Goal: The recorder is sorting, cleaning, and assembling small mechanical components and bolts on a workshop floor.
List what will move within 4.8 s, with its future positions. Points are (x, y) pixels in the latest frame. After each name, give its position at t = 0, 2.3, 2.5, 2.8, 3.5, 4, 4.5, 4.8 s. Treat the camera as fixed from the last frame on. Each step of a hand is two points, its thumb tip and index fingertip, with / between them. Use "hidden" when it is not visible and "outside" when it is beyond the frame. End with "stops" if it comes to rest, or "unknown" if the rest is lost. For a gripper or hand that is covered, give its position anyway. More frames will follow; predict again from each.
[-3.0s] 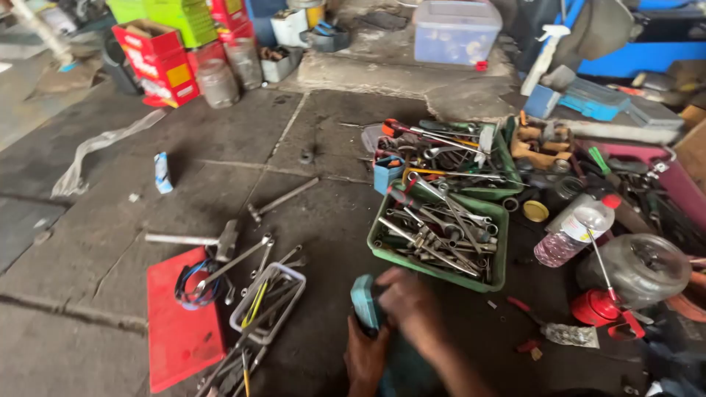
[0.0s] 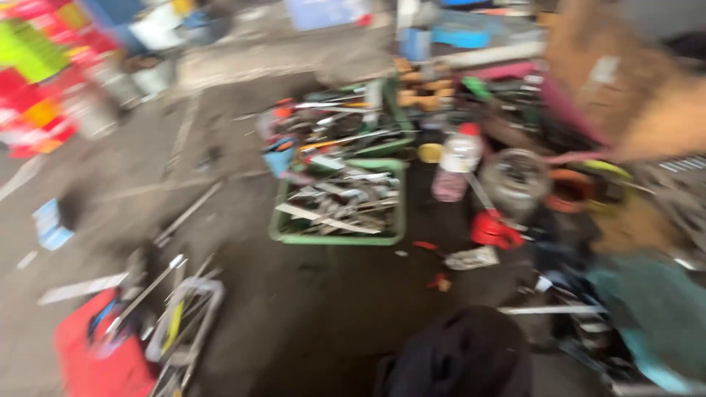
small clear plastic container: (185, 320) (185, 320) (185, 320) (185, 320) (234, 338) (274, 376) outside (302, 383)
bunch of small keys and bits: (183, 322) (183, 322) (183, 322) (183, 322) (242, 332) (261, 356) (281, 379) (293, 394)

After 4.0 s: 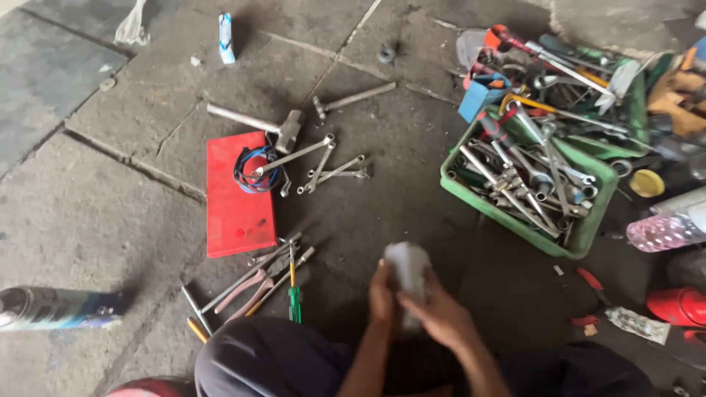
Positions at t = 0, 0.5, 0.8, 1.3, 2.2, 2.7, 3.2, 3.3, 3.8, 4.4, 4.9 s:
small clear plastic container: (406, 281) (384, 310) (487, 336) (453, 251) (364, 208) (364, 214) (382, 220) (370, 231) (434, 263) (444, 264) (425, 252)
bunch of small keys and bits: (391, 253) (396, 284) (399, 300) stops
dark cleaning rag: hidden hidden hidden hidden hidden hidden hidden hidden (455, 226) (438, 299) (425, 287)
left hand: (383, 261)/(401, 257) (315, 278)/(340, 271) (320, 276)/(320, 260) (414, 251)/(407, 242) (365, 222)/(355, 224) (345, 223)/(335, 216) (346, 207)/(339, 206) (341, 211)/(387, 219) (400, 245)/(438, 246) (413, 247)/(455, 251) (402, 247)/(434, 246)
right hand: (407, 293)/(430, 265) (373, 325)/(413, 277) (484, 326)/(479, 291) (489, 259)/(472, 253) (448, 266)/(454, 260) (419, 262)/(431, 238) (398, 242)/(395, 245) (388, 268)/(388, 266) (466, 235)/(475, 216) (455, 325)/(421, 300) (434, 309)/(430, 286)

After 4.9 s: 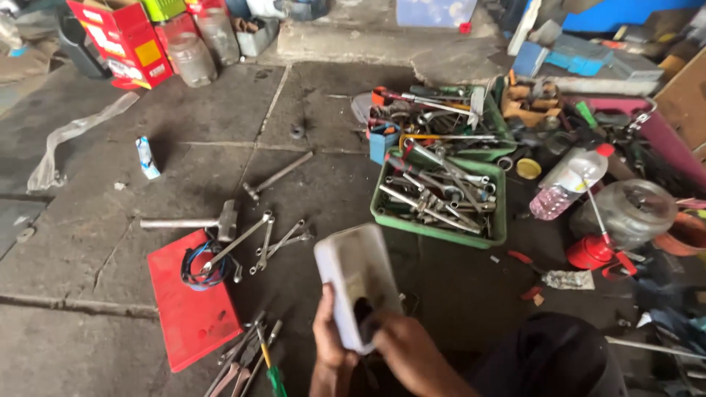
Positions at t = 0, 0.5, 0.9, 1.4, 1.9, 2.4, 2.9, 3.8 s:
small clear plastic container: (357, 285) (378, 295) (406, 292) (382, 312) (397, 295) (379, 287) (385, 291) (363, 285)
dark cleaning rag: (365, 316) (399, 301) (409, 338) (398, 334) (387, 329) (385, 306) (382, 287) hidden
left hand: (335, 287)/(364, 277) (371, 319)/(353, 259) (361, 308)/(372, 270) (333, 292)/(377, 284) (352, 301)/(372, 263) (340, 305)/(356, 262) (350, 304)/(359, 270) (334, 312)/(340, 272)
right hand: (377, 333)/(370, 314) (388, 308)/(377, 312) (397, 345)/(392, 325) (381, 371)/(377, 359) (391, 365)/(392, 332) (381, 308)/(368, 282) (380, 302)/(380, 297) (388, 216)/(386, 220)

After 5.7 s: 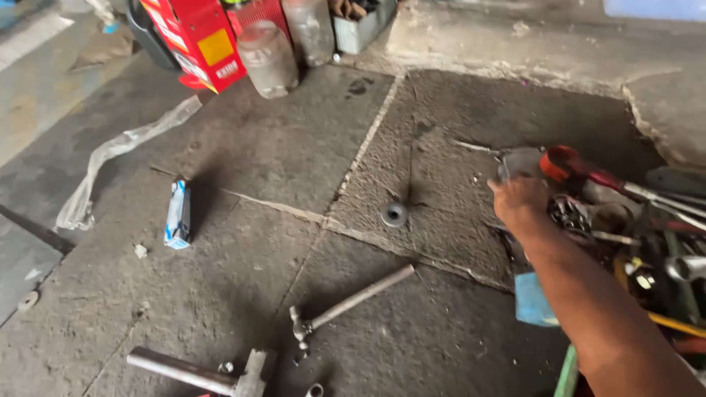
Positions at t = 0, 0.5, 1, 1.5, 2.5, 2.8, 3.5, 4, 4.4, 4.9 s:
clear clip-on lid: (521, 164) (454, 187) outside outside hidden hidden outside outside stops
right hand: (495, 195)/(499, 191) (464, 214)/(451, 201) outside outside unknown

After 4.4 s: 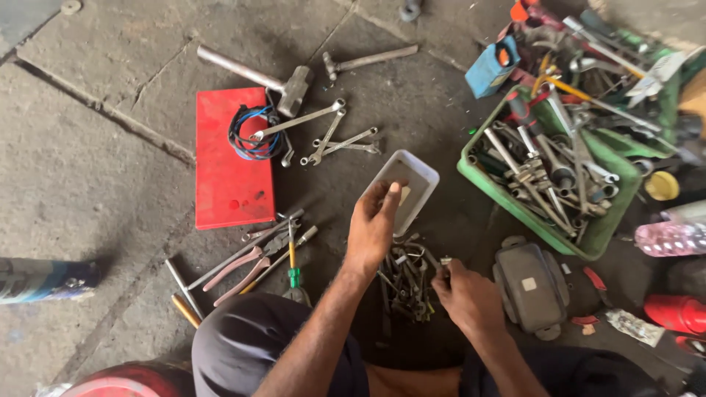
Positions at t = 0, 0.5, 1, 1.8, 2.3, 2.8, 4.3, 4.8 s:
small clear plastic container: (404, 191) (404, 191) (404, 191) (404, 191) (404, 191) (404, 191) (401, 180) (390, 206)
dark cleaning rag: (516, 321) (462, 357) (407, 308) (478, 325) (540, 340) hidden hidden (459, 267)
steel hex key: hidden (420, 282) (378, 256) hidden hidden (502, 374) (391, 161) (387, 185)
left hand: (397, 188)/(405, 186) (404, 254)/(424, 239) (347, 232)/(388, 203) (317, 178)/(310, 165) (329, 159)/(325, 154) (465, 392)/(484, 361) (354, 224)/(367, 192) (361, 221)/(354, 216)
right hand: (438, 278)/(452, 280) (494, 307)/(478, 302) (421, 316)/(415, 297) unknown

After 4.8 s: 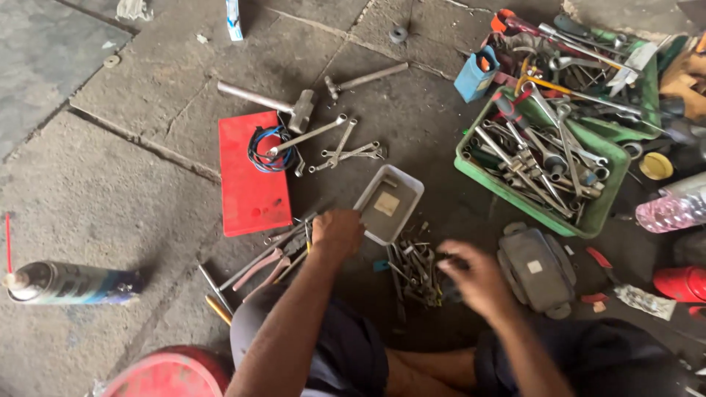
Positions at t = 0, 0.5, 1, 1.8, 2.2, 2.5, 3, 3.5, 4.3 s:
dark cleaning rag: (455, 265) (455, 279) (405, 293) (438, 264) (459, 244) (430, 291) (411, 256) hidden hidden
large steel hex key: hidden hidden (387, 278) (423, 241) (443, 281) (424, 269) (418, 223) (403, 193) (388, 191)
left hand: (363, 228)/(357, 225) (379, 236)/(373, 231) (377, 258)/(377, 242) (422, 272)/(424, 285) (409, 258)/(423, 272) (410, 245)/(448, 260) (376, 219)/(373, 214) (357, 209)/(363, 199) (356, 208)/(364, 198)
right hand: (438, 262)/(440, 252) (440, 280)/(448, 283) (400, 304)/(409, 290) (539, 212)/(524, 234) (446, 249)/(438, 257) (429, 268)/(417, 285) (402, 243)/(396, 256) (387, 212)/(412, 200) (383, 208)/(397, 183)

